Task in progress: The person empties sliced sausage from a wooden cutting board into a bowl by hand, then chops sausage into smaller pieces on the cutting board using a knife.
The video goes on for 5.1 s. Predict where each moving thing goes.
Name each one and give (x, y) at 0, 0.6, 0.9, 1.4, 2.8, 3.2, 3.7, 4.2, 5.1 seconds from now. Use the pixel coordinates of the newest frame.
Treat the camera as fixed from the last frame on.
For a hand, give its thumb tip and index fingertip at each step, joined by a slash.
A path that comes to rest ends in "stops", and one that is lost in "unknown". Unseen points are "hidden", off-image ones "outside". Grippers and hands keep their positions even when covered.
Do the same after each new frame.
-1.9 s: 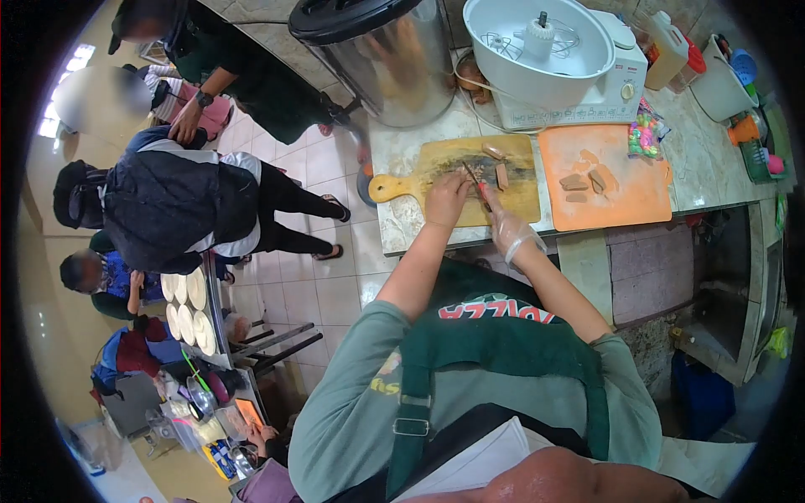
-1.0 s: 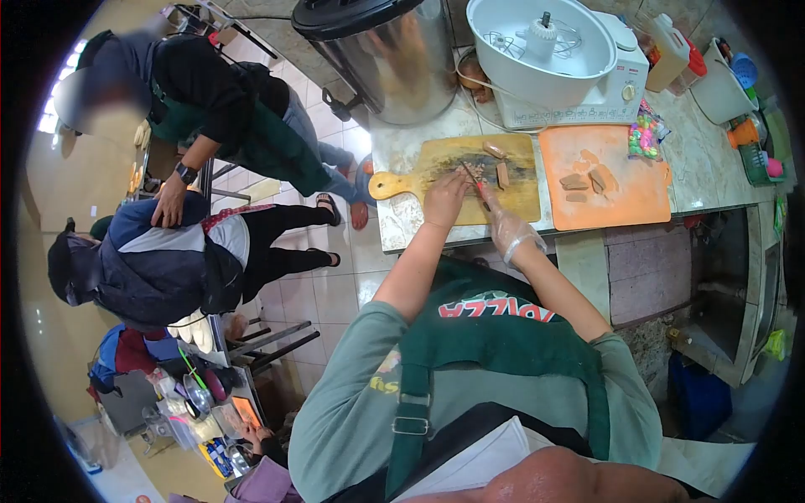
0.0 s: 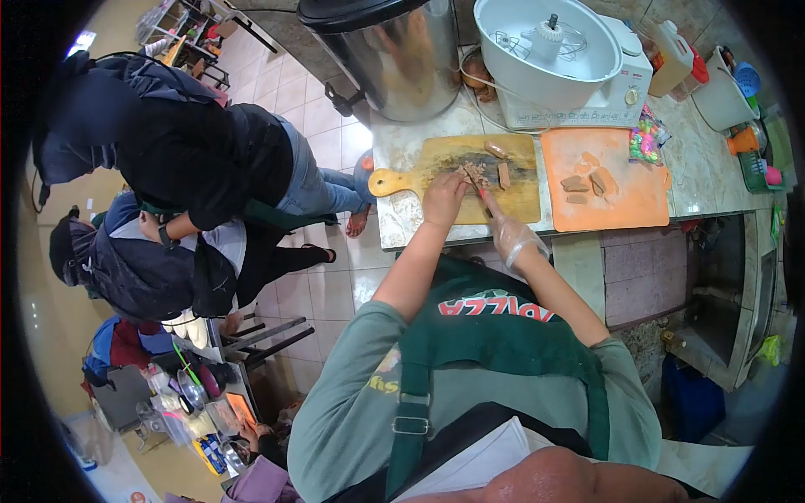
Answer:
red-handled knife: (482, 190) (483, 198) (473, 185) (491, 205) (481, 201) (475, 194) (486, 209) (474, 191) (475, 198)
right hand: (496, 227)/(488, 193) (501, 234)/(490, 198) (495, 220)/(481, 185) (506, 243)/(499, 208) (499, 240)/(488, 202) (495, 235)/(483, 197) (504, 248)/(494, 210) (498, 225)/(480, 191) (493, 230)/(483, 197)

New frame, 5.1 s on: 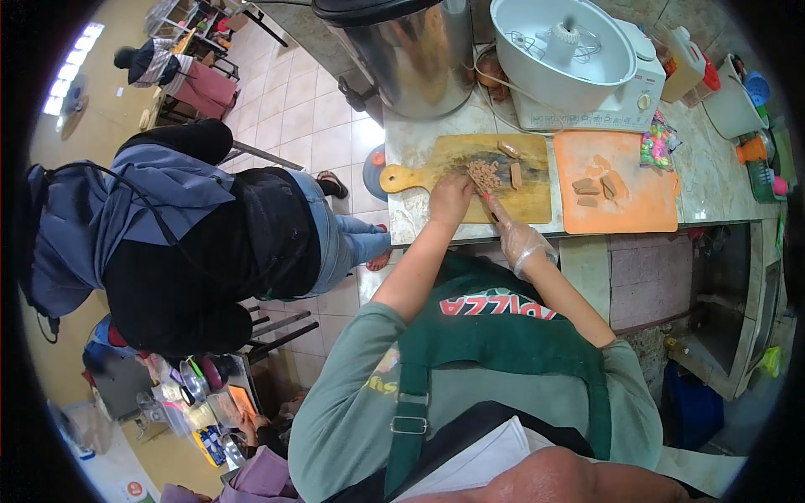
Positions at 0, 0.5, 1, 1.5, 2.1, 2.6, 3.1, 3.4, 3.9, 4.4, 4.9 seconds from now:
red-handled knife: (487, 197) (494, 212) (486, 200) (486, 203) (480, 194) (492, 213) (481, 199) (479, 198) (480, 203) (483, 211) (485, 216)
right hand: (504, 231)/(494, 197) (511, 248)/(501, 212) (503, 237)/(493, 202) (509, 245)/(496, 204) (496, 227)/(488, 195) (506, 245)/(500, 212) (500, 243)/(488, 200) (497, 236)/(486, 200) (500, 241)/(488, 206) (501, 245)/(491, 210) (508, 252)/(495, 214)

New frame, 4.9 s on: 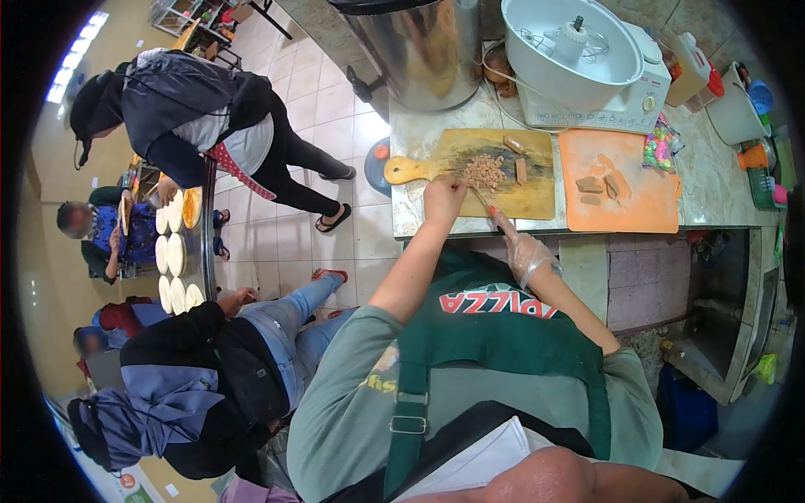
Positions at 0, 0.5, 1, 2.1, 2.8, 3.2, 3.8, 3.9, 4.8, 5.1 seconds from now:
red-handled knife: (489, 210) (488, 211) (484, 210) (475, 204) (556, 218) (621, 208) (618, 177) (634, 182) (493, 189) (489, 196)
straight-cut sausage piece: (521, 171) (521, 171) (521, 171) (521, 171) (521, 171) (531, 165) hidden hidden (578, 160) (578, 160)
bunch of sausage slices: (611, 185) (611, 185) (611, 185) (611, 185) (611, 185) (611, 185) (611, 185) (615, 189) (450, 181) (441, 189)
left hand: (463, 184)/(458, 184) (462, 186)/(459, 185) (460, 187)/(455, 188) (459, 193)/(455, 193) (514, 152)/(523, 139) (530, 162)/(532, 144) (561, 174)/(563, 152) (576, 170)/(582, 151) (457, 176)/(453, 170) (442, 183)/(432, 182)
right hand: (511, 246)/(499, 207) (508, 247)/(499, 207) (506, 249)/(493, 208) (496, 238)/(484, 204) (557, 249)/(562, 223) (615, 228)/(620, 221) (613, 194)/(618, 191) (621, 202)/(627, 201) (506, 221)/(504, 201) (502, 225)/(498, 198)

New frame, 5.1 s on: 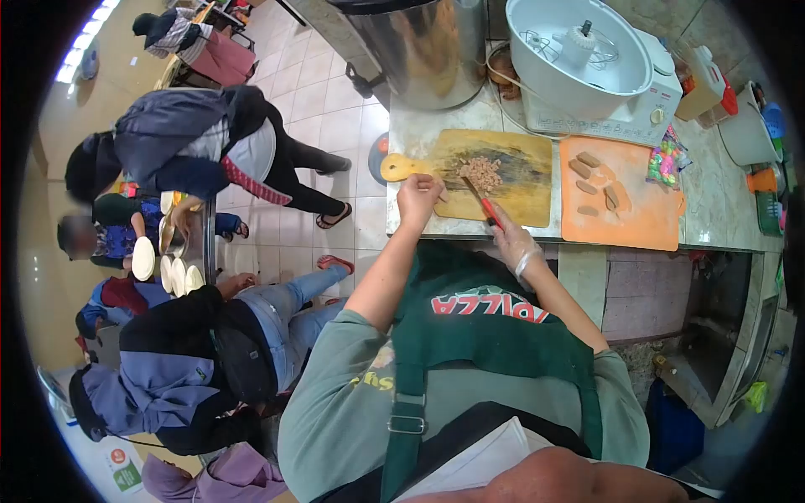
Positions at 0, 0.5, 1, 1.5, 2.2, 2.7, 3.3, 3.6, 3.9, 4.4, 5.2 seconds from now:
red-handled knife: (483, 201) (461, 202) (453, 195) (474, 217) (472, 220) (466, 210) (460, 203) (459, 200) (472, 213) (506, 219) (510, 215)
bunch of sausage slices: (436, 190) (444, 191) (445, 189) (451, 187) (451, 189) (452, 188) (451, 189) (451, 185) (452, 186) (454, 178) (453, 177)
left hand: (438, 184)/(428, 182) (443, 186)/(437, 188) (444, 186)/(438, 187) (444, 187)/(439, 187) (444, 187)/(438, 188) (445, 189)/(439, 189) (444, 188)/(438, 189) (445, 189)/(439, 188) (445, 187)/(438, 184) (460, 187)/(446, 164) (458, 188)/(453, 163)
right hand: (494, 231)/(492, 203) (474, 229)/(467, 198) (477, 228)/(462, 197) (496, 253)/(482, 219) (497, 256)/(478, 220) (489, 245)/(473, 210) (483, 242)/(466, 201) (483, 239)/(467, 203) (493, 244)/(484, 212) (525, 246)/(517, 218) (529, 240)/(520, 214)

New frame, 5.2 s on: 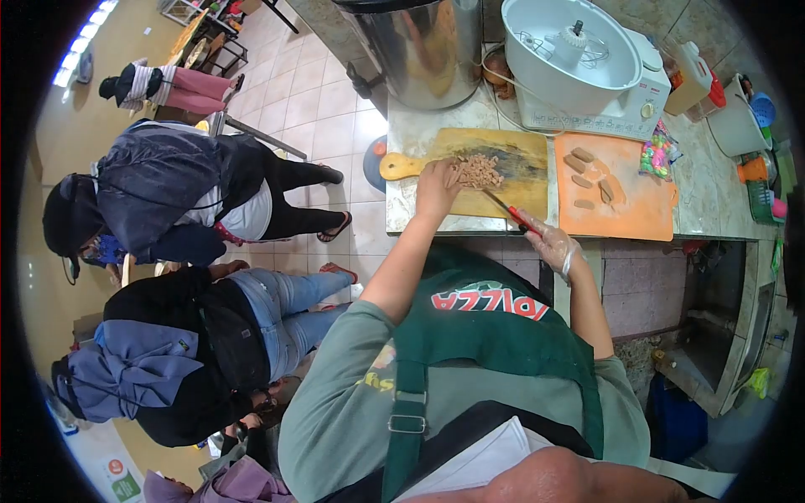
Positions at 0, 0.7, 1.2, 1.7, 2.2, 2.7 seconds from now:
red-handled knife: (509, 210) (480, 198) (471, 196) (478, 199) (462, 189) (469, 196)
left hand: (458, 186)/(452, 161) (455, 186)/(451, 174) (455, 183)/(453, 180) stops
right hand: (530, 233)/(519, 208) (495, 226)/(487, 197) (484, 225)/(478, 194) (496, 237)/(486, 202) (487, 228)/(474, 190) (493, 229)/(477, 195)

